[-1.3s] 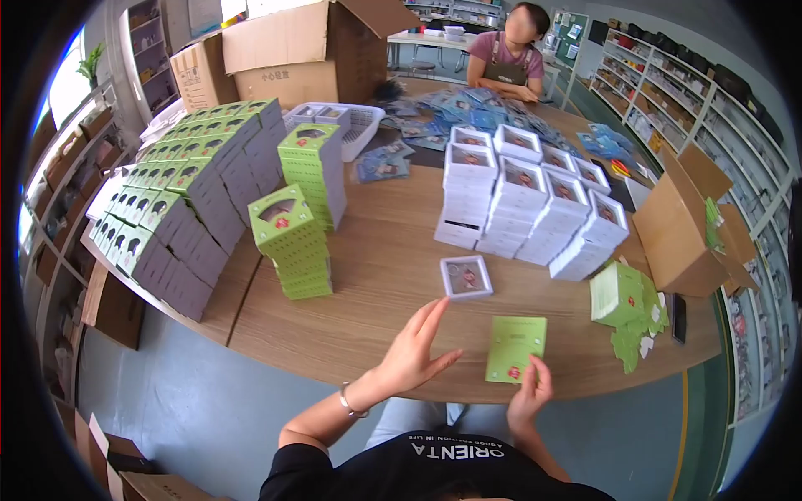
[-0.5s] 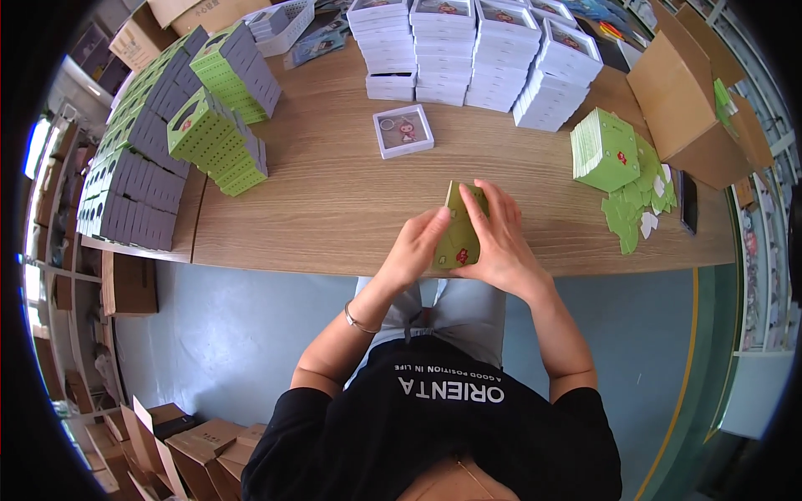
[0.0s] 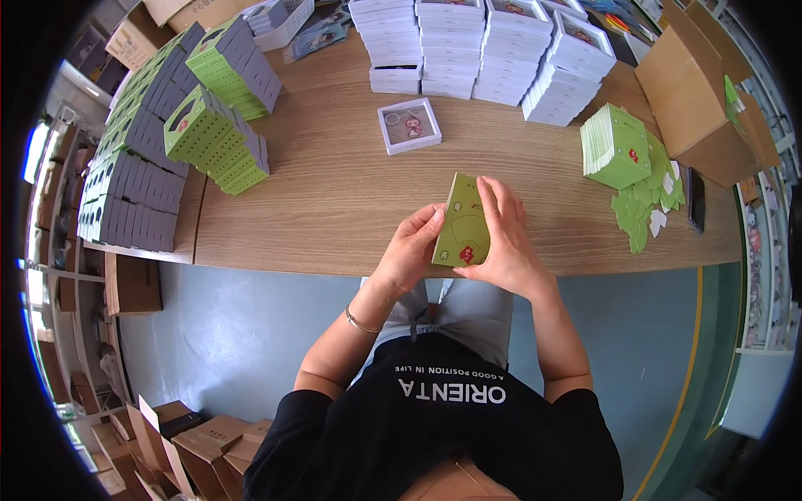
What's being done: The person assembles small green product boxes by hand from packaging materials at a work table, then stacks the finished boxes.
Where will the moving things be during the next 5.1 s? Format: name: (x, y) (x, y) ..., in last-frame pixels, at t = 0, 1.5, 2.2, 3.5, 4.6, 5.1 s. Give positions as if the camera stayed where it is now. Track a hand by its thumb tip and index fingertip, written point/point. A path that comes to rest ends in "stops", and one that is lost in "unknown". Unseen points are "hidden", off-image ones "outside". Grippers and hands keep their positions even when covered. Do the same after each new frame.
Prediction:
green cardboard box sleeve: (462, 223) (487, 217) (487, 179) (494, 202) (485, 127) (488, 127)
left hand: (438, 210)/(458, 207) (485, 192)/(494, 196) (537, 208)/(516, 161) (482, 202)/(479, 165) (479, 140)/(472, 113) (579, 154)/(598, 108)
right hand: (461, 265)/(481, 177) (494, 201)/(500, 190) (531, 165)/(527, 152) (537, 195)/(538, 190) (631, 184)/(626, 109) (633, 184)/(626, 112)

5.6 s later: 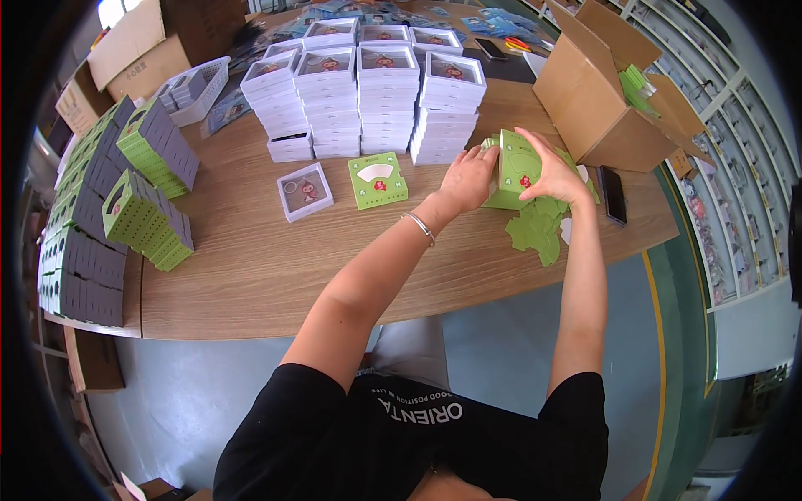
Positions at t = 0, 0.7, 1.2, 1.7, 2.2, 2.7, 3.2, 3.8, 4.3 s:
green cardboard box sleeve: (519, 169) (446, 219) (351, 265) (363, 268) (382, 268) (398, 271) (388, 266) (429, 232) (471, 219)
left hand: (477, 179)/(493, 143) (418, 215)/(429, 195) (354, 256)/(362, 247) (360, 260)/(367, 257) (362, 264)/(333, 229) (396, 271)/(385, 232) (385, 276)/(384, 245) (414, 241)/(420, 211) (454, 216)/(467, 185)
right hand: (525, 199)/(517, 128) (450, 257)/(460, 175) (372, 291)/(341, 228) (369, 266)/(371, 229) (383, 243)/(393, 247) (384, 270)/(392, 227) (388, 269)/(393, 238) (479, 233)/(481, 221) (500, 234)/(477, 222)

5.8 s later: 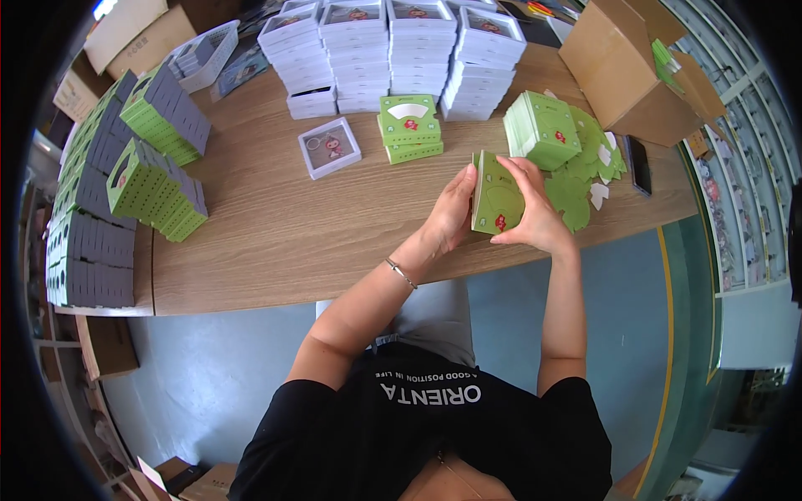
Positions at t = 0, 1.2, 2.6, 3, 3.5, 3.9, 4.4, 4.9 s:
green cardboard box sleeve: (500, 195) (383, 233) (402, 215) (394, 216) (407, 134) (400, 114) stops
green cardboard box sleeve: (480, 194) (482, 204) (482, 204) (482, 204) (482, 204) (483, 206) (443, 218) (396, 233)
left hand: (470, 163)/(494, 166) (387, 226)/(392, 218) (402, 211)/(387, 171) (389, 224)/(374, 188) (398, 153)/(389, 123) (413, 141)/(397, 112) (434, 220)/(427, 194) (378, 221)/(378, 198)
right hand: (495, 240)/(498, 159) (396, 230)/(397, 183) (408, 208)/(409, 183) (398, 228)/(403, 191) (513, 184)/(521, 175) (482, 211)/(500, 174) (429, 253)/(447, 186) (403, 273)/(396, 193)

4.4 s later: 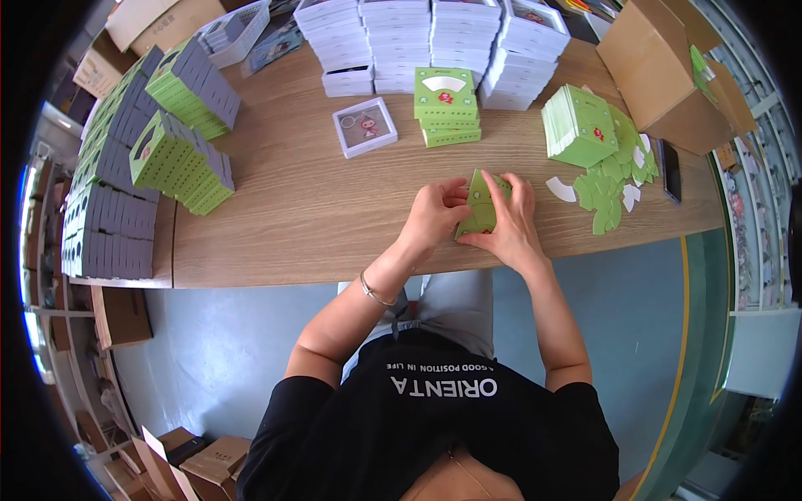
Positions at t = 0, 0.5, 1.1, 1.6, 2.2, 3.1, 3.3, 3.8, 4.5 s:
green cardboard box sleeve: (480, 207) (432, 217) (411, 214) (415, 214) (447, 214) (427, 217) (434, 200) (443, 91) (442, 90)
green cardboard box sleeve: hidden hidden hidden hidden hidden hidden hidden (587, 127) (565, 153)
fan-shaped cardboard cutout: hidden hidden hidden hidden hidden (435, 201) (488, 181) (547, 184) hidden
left hand: (471, 208)/(464, 181) (413, 204)/(414, 181) (418, 210)/(425, 202) (414, 204)/(423, 201) (460, 222)/(437, 171) (416, 220)/(406, 181) (418, 205)/(409, 167) (426, 84)/(398, 57) (517, 151)/(519, 125)
right hand: (462, 240)/(485, 174) (434, 259)/(434, 178) (419, 248)/(407, 176) (426, 205)/(428, 172) (447, 179)/(446, 175) (434, 206)/(441, 185) (485, 182)/(491, 176) (589, 148)/(597, 87) (564, 193)/(560, 102)

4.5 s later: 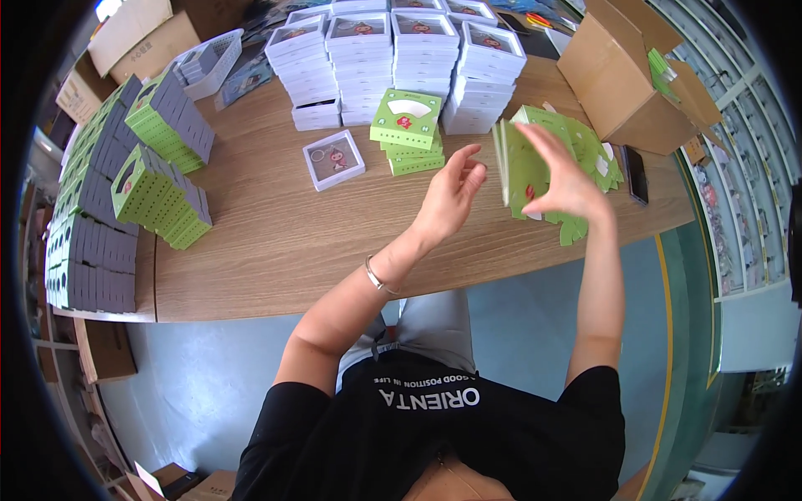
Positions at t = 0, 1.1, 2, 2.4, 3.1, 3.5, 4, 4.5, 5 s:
green cardboard box sleeve: (526, 170) (495, 216) (504, 225) (419, 235) (378, 244) (386, 250) (413, 248) (397, 232) (396, 253)
green cardboard box sleeve: (504, 165) (475, 191) (503, 206) stops
left hand: (480, 173)/(480, 147) (453, 186)/(458, 172) (468, 178)/(475, 172) (398, 226)/(405, 228) (379, 245)/(387, 243) (385, 247)/(397, 240) (411, 257)/(391, 213) (398, 241)/(385, 203) (403, 250)/(396, 216)
right hand: (528, 209)/(519, 121) (495, 235)/(496, 192) (529, 215)/(538, 196) (427, 256)/(438, 182) (396, 276)/(374, 208) (394, 244)/(394, 209) (405, 220)/(411, 217) (401, 237)/(403, 208) (401, 241)/(399, 220)

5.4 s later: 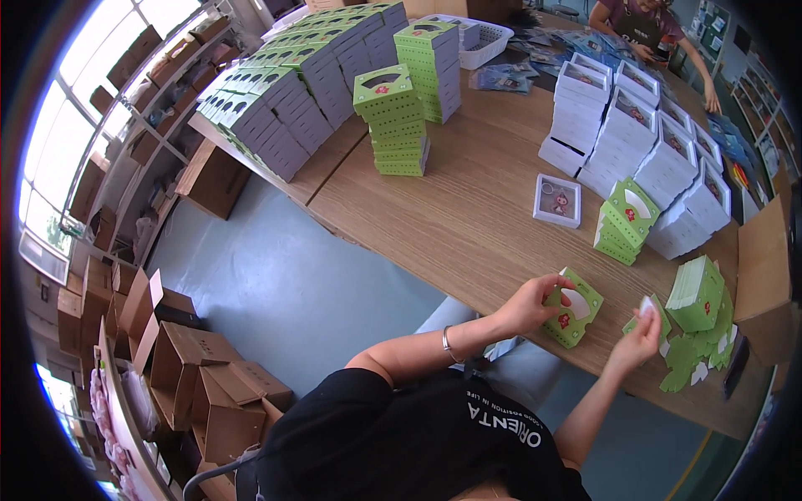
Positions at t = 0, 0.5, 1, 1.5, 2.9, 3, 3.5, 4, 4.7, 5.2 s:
green cardboard box sleeve: (570, 308) (596, 302) (607, 303) (641, 320) (647, 288) (647, 288) (635, 305) (563, 238) (552, 237) (552, 237)
green cardboard box sleeve: hidden hidden hidden (708, 297) (701, 300) (701, 297) (703, 295) (658, 315) (567, 313) (572, 314)
left hand: (557, 313)/(573, 290) (581, 310)/(596, 289) (552, 282)/(563, 268) (559, 278)/(569, 270) (597, 280)/(614, 264) (605, 300)/(628, 286) (613, 323)/(658, 293) (558, 269)/(577, 228) (552, 301)/(558, 295) (572, 303)/(578, 305)
right hand: (646, 311)/(649, 301) (569, 341)/(619, 281) (586, 337)/(633, 285) (617, 349)/(661, 308) (698, 328)/(713, 260) (695, 329)/(711, 259) (694, 323)/(712, 259) (629, 351)/(675, 286) (548, 343)/(589, 284) (575, 314)/(603, 282)

